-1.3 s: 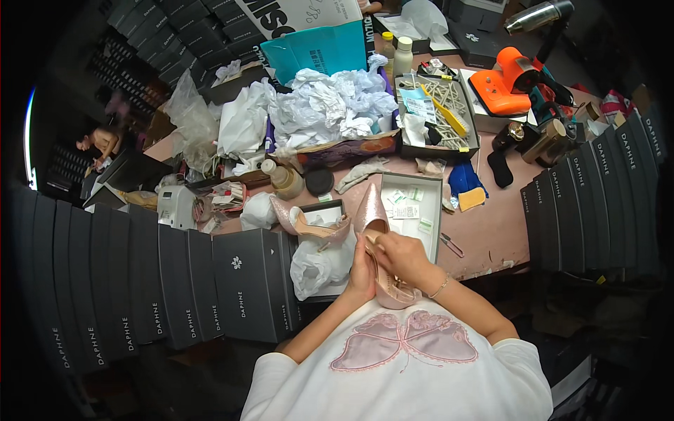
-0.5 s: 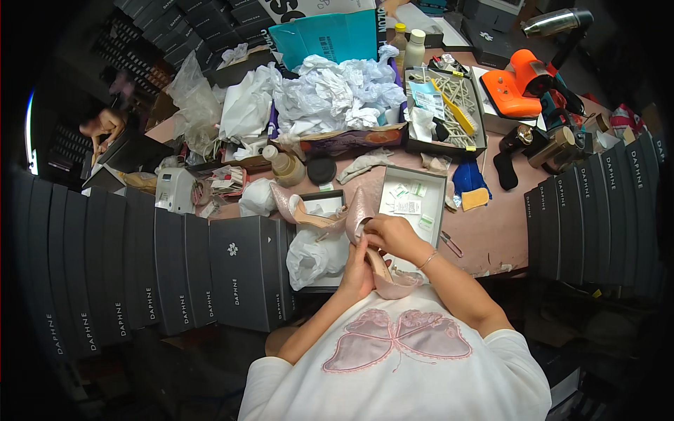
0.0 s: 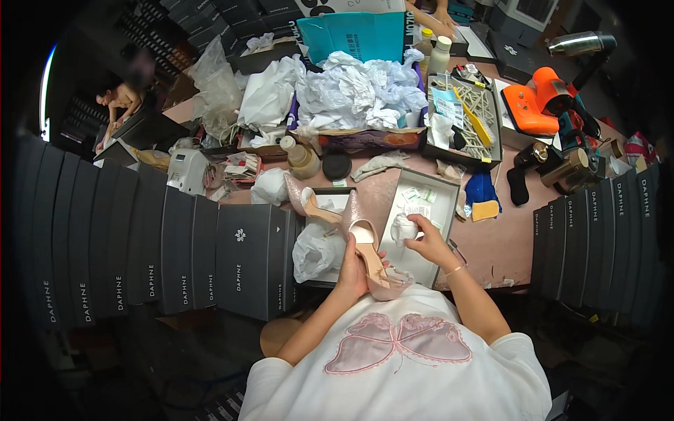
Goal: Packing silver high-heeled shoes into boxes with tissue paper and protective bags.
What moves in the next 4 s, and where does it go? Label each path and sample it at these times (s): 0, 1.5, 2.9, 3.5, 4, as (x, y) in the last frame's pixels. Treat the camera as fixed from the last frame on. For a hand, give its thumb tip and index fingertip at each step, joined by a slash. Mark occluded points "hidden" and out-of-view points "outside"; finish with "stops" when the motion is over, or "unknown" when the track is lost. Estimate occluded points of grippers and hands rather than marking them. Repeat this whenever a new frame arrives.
pink-silver glitter high-heeled shoe: (368, 250) (410, 244) (416, 259) (410, 220) (410, 220)
pink-silver glitter high-heeled shoe: (314, 205) (318, 208) (373, 260) (380, 243) (386, 279)
left hand: (351, 233)/(374, 238) (323, 222)/(327, 208) (366, 212)/(390, 223) (327, 260)/(338, 250) (384, 253)/(403, 254)
right hand: (408, 241)/(406, 218) (415, 233)/(413, 207) (418, 216)/(401, 226) (410, 256)/(392, 234) (440, 227)/(440, 220)

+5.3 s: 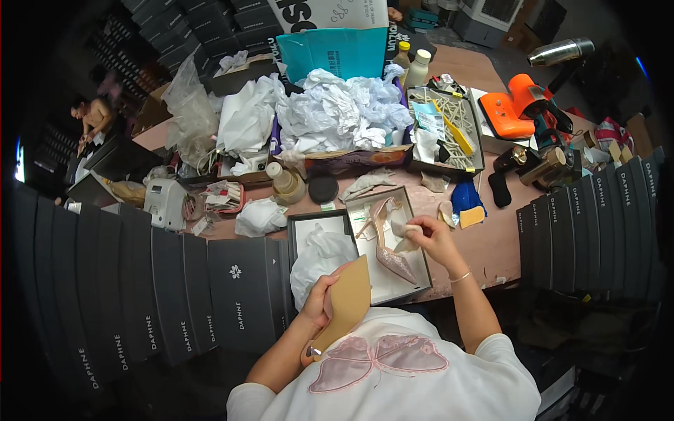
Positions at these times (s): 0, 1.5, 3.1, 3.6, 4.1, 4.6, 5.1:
pink-silver glitter high-heeled shoe: (343, 305) (359, 297) (357, 298) (374, 305) stops
yellowish stained wiping cloth: (406, 236) (388, 236) (378, 289) (390, 257) (381, 264) (372, 269) (384, 271)
left hand: (336, 276)/(358, 265) (341, 265)/(356, 248) (348, 260)/(363, 244) (378, 266)/(377, 248) (367, 261)/(377, 259) (354, 259)/(365, 248) (371, 272)/(359, 242)
right hand: (408, 233)/(409, 226) (382, 231)/(378, 231) (384, 298)/(378, 278) (388, 263)/(388, 254) (389, 258)/(386, 255) (389, 277)/(384, 267) (407, 270)/(399, 242)

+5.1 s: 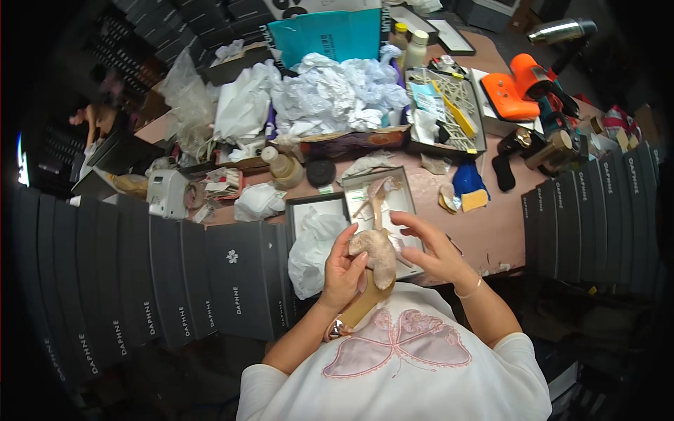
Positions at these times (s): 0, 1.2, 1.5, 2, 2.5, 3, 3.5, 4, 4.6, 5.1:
pink-silver glitter high-heeled shoe: (366, 293) (364, 284) (360, 282) (335, 286) (325, 290) (321, 286) (312, 277) (359, 269) (358, 279) (353, 288)
yellowish stained wiping cloth: (375, 254) (380, 257) (375, 258) (278, 142) (278, 155) (331, 131) (320, 182) (366, 290) hidden hidden
left hand: (365, 256)/(353, 224) (351, 243)/(375, 244) (347, 243)/(372, 244) (315, 269)/(346, 258) (314, 274)/(340, 264) (307, 269)/(333, 257) (288, 262)/(322, 246) (348, 245)/(371, 243) (336, 245)/(370, 247) (328, 248)/(357, 244)
right hand: (400, 253)/(391, 224) (385, 274)/(386, 260) (375, 275)/(369, 252) (289, 154)/(273, 141) (286, 160)/(268, 147) (323, 133)/(329, 116) (315, 186)/(315, 174) (362, 268)/(372, 262) (347, 225)/(335, 207) (354, 288)/(337, 274)

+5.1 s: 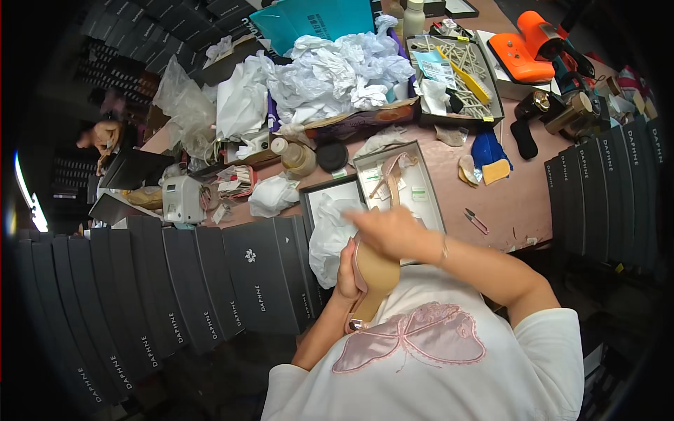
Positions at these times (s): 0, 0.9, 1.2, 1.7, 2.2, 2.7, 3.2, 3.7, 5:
pink-silver glitter high-heeled shoe: (393, 182) (393, 182) (393, 182) (426, 209) (386, 267) (385, 250) (377, 241) (380, 254) (426, 205)
pink-silver glitter high-heeled shoe: (373, 278) (359, 255) (354, 239) (352, 217) (352, 217) (352, 217) (352, 217) (352, 217) (344, 222)
yellowish stained wiping cloth: hidden (383, 190) (446, 217) (481, 165) (398, 179) hidden hidden hidden (434, 149)
left hand: (344, 239)/(375, 230) (324, 230)/(362, 218) (375, 209)/(389, 189) (401, 242)/(401, 230) (365, 224)/(410, 222) (366, 228)/(398, 221) (350, 225)/(382, 219) (353, 225)/(391, 218) (346, 245)/(343, 236)
right hand: (371, 282)/(351, 269) (388, 175)/(380, 165) (460, 198)/(445, 187) (507, 159)/(500, 147) (399, 173)/(385, 169) (388, 267)/(363, 256) (356, 279)/(334, 272) (393, 272)/(376, 264) (425, 252)/(416, 245)

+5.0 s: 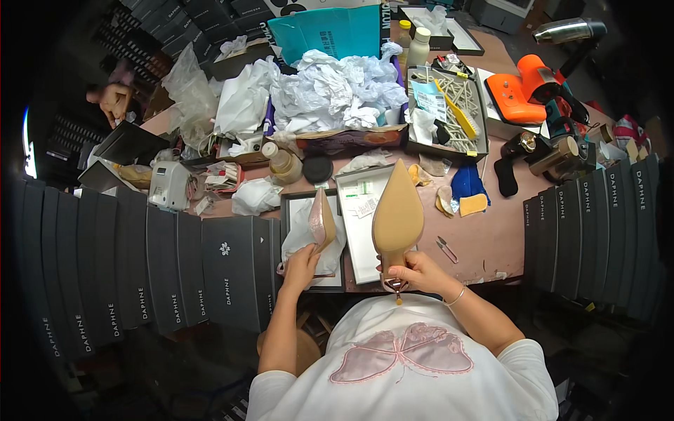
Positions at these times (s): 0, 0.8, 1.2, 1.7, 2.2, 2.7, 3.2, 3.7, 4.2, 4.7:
pink-silver glitter high-heeled shoe: (397, 226) (439, 231) (447, 232) stops
pink-silver glitter high-heeled shoe: (318, 232) (352, 226) (356, 222) (355, 245) (347, 255) (417, 250) (399, 273) (350, 291) (404, 336) (437, 293)
white protective shoe bag: (312, 238) (312, 238) (312, 238) (312, 238) (312, 238) (314, 245) (311, 245) (308, 276) (355, 360) (436, 325)
left hand: (316, 254)/(314, 246) (350, 239)/(361, 230) (362, 236)/(366, 225) (366, 263)/(356, 246) (360, 266)/(362, 255) (322, 224)/(326, 204) (299, 260)/(288, 248) (304, 288)/(305, 280) (372, 355)/(371, 345) (441, 392)/(449, 394)
right hand: (389, 270)/(382, 264) (441, 258)/(445, 254) (406, 282)/(396, 247) (404, 298)/(398, 283) (384, 327)/(373, 281) (462, 290)/(441, 280) (464, 286)/(436, 287) (404, 284)/(374, 288) (442, 335)/(410, 332) (461, 326)/(442, 308)

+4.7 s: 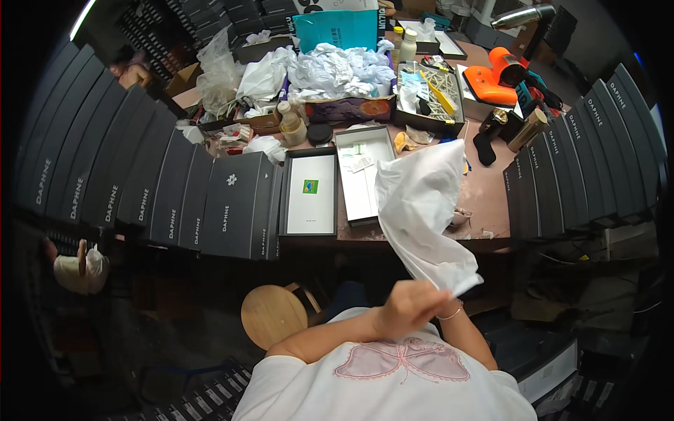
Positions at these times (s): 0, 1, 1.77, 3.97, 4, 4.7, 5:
pink-silver glitter high-heeled shoe: (423, 216) (434, 179) (383, 171) (373, 197) (373, 197) hidden hidden
white protective shoe bag: (423, 216) (420, 145) (377, 134) (343, 102) stops
white protective shoe bag: (265, 147) (265, 147) (265, 147) (267, 148) (266, 152) (364, 158) (370, 145)
left hand: (441, 308)/(450, 300) (411, 228)/(425, 185) (368, 186)/(373, 186) (261, 157)/(255, 146) (256, 164)/(251, 155) (337, 173)/(324, 157) (326, 156)/(330, 153)
right hand: (452, 250)/(430, 232) (449, 178)/(435, 176) (387, 183)/(383, 174) (481, 201)/(495, 189) (478, 195)/(491, 182) (393, 149)/(383, 152) (430, 141)/(416, 148)

